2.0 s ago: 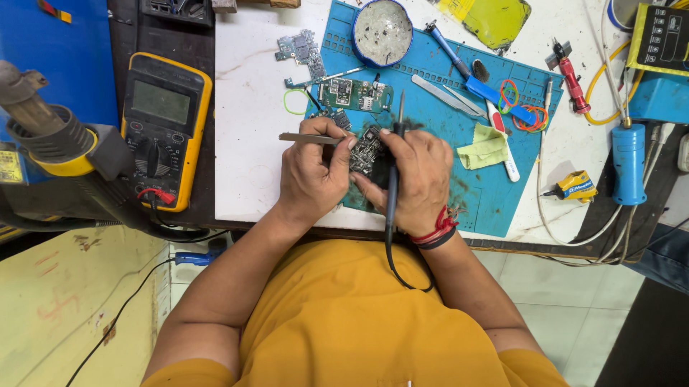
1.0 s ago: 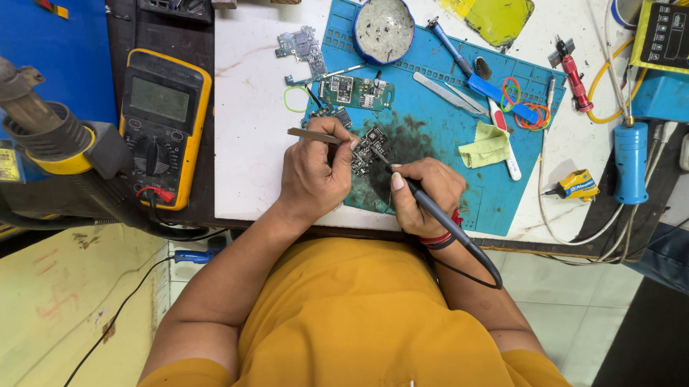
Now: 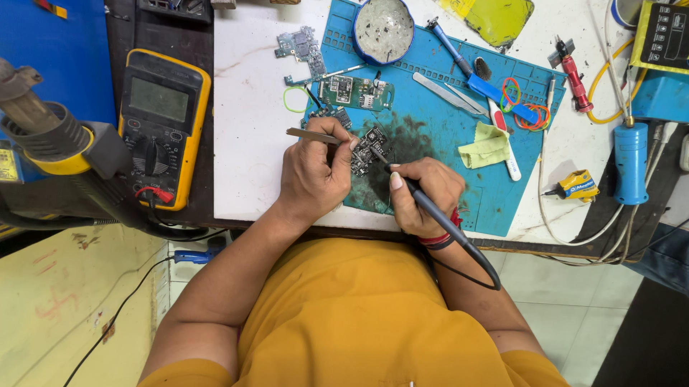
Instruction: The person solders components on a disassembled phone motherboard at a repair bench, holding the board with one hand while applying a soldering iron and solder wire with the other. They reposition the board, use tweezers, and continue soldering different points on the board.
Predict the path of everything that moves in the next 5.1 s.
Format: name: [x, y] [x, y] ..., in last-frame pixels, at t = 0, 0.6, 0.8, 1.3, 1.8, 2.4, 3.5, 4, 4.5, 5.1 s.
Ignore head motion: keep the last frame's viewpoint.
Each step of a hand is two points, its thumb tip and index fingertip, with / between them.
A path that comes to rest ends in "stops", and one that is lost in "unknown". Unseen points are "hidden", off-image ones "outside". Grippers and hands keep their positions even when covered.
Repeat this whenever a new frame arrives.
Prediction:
small black phone motherboard: [367, 151] [367, 150] [366, 148] [364, 146] [364, 145] [364, 144] [357, 138] stops
grey-handled soldering iron: [427, 204] [428, 204] [428, 204] [428, 204] [429, 205] [431, 206] [464, 224] [456, 236] [468, 230] [680, 174]
metal tweezers: [320, 137] [323, 138] [321, 135] [318, 134] [317, 133] [314, 130] [157, 91] [157, 91] [157, 91] [202, 58]
right hand: [396, 172]/[401, 173] [396, 171]/[400, 171] [396, 170]/[400, 170] [394, 169]/[399, 169] [396, 168]/[399, 168] [397, 168]/[399, 166] [413, 162]/[416, 155] [411, 183]/[415, 175] [425, 175]/[428, 165] outside/[629, 131]

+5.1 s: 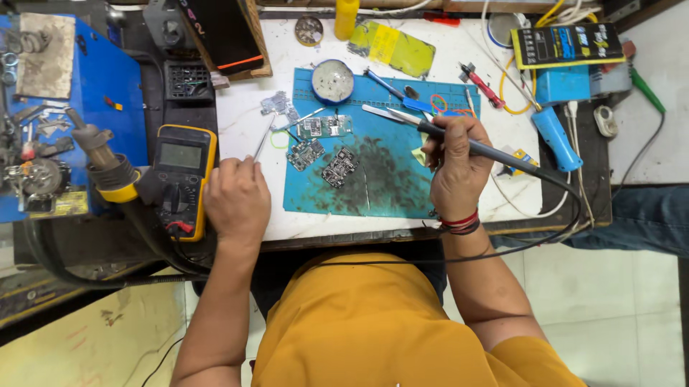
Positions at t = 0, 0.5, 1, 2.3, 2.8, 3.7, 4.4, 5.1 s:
small black phone motherboard: [339, 168] [339, 168] [336, 160] [334, 156] stops
grey-handled soldering iron: [458, 139] [413, 179] [396, 176] [387, 171] [386, 170] [385, 170] [384, 170] [390, 165]
metal tweezers: [263, 140] [241, 143] [297, 142] [294, 137] stops
left hand: [259, 168]/[250, 160] [270, 168]/[265, 153] [318, 148]/[313, 140] [317, 144]/[310, 135] stops
right hand: [456, 128]/[439, 129] [379, 165]/[384, 155] [364, 156]/[367, 157] [356, 154]/[360, 155] [355, 153]/[359, 155] [355, 155]/[360, 155] [354, 156]/[358, 155] [361, 143]/[364, 137]

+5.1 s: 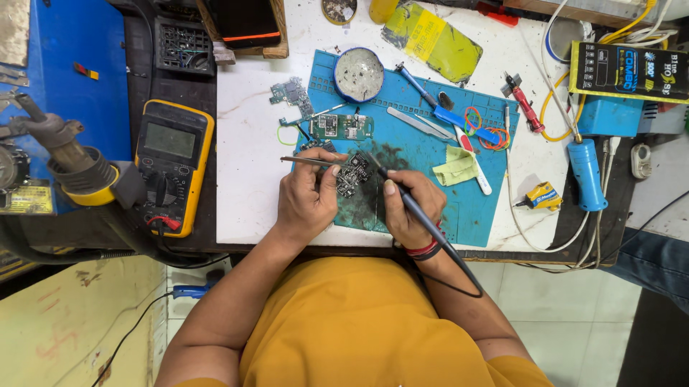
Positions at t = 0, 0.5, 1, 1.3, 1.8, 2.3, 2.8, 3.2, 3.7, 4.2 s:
grey-handled soldering iron: [417, 211] [390, 220] [417, 217] stops
metal tweezers: [311, 161] [311, 161] [318, 174] stops
left hand: [337, 166]/[330, 155] [338, 167]/[331, 156] [347, 171]/[342, 164] stops
right hand: [389, 179]/[393, 173] [369, 188]/[370, 178] [388, 187]/[392, 180] [385, 188]/[391, 189] [384, 187]/[391, 187] stops

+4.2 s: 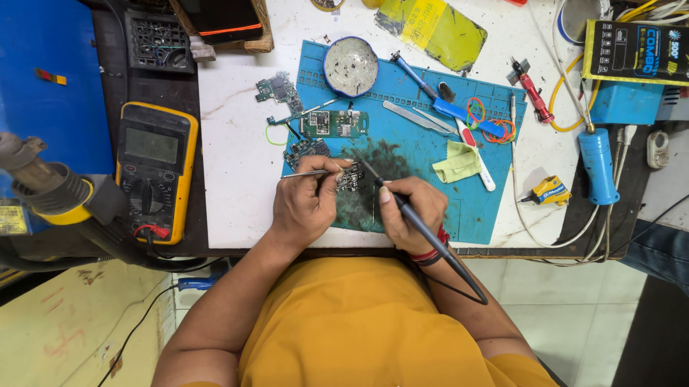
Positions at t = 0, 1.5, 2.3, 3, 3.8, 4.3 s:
metal tweezers: [308, 174] [280, 128] stops
left hand: [338, 172]/[333, 166] [351, 199]/[353, 168] [349, 195]/[352, 166] [350, 195]/[353, 166] [348, 192]/[354, 166] [349, 191]/[355, 172]

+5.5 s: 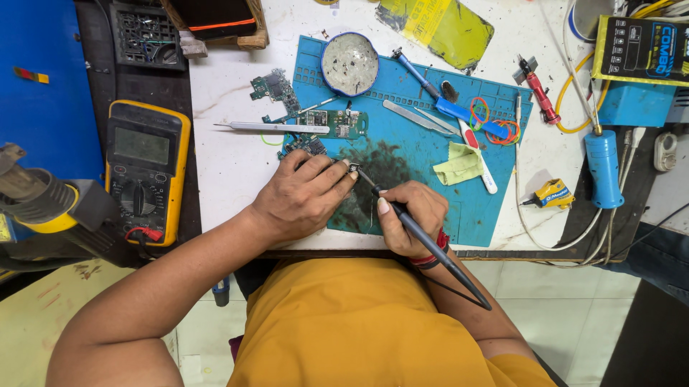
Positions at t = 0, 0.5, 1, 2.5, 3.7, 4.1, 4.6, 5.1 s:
small black phone motherboard: [350, 172] [350, 174] [353, 193] hidden [346, 200] [346, 193] [349, 183] [349, 178]
grey-handled soldering iron: [413, 226] [414, 224] [446, 238] [74, 34] stops
green-handled fine soldering iron: hidden hidden outside outside outside [471, 228] [421, 216] [413, 213]
left hand: [341, 193]/[351, 174] [345, 194]/[353, 175] [348, 213]/[355, 195] [242, 319]/[203, 325] [339, 226]/[336, 213] [345, 211]/[342, 193] [356, 204]/[353, 181] [355, 195]/[352, 173]
right hand: [384, 197]/[389, 195] [385, 197]/[390, 196] [422, 208]/[430, 207] [60, 86]/outside outside [458, 211]/[463, 208] [400, 200]/[406, 195] [393, 199]/[401, 197]

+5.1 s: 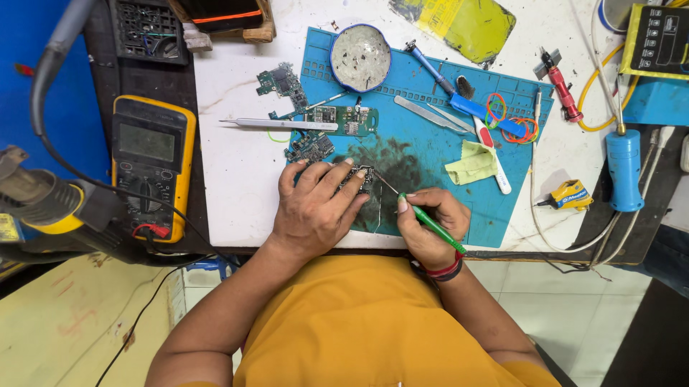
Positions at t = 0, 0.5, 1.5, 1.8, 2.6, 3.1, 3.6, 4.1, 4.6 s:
small black phone motherboard: [357, 180] [355, 179] [353, 166] stops
green-handled fine soldering iron: [424, 217] [421, 217] [408, 238] [403, 238] stops
right hand: [403, 201]/[412, 199] [401, 200]/[411, 198] [398, 192]/[408, 186] [395, 192]/[407, 187] [387, 206]/[395, 203] stops

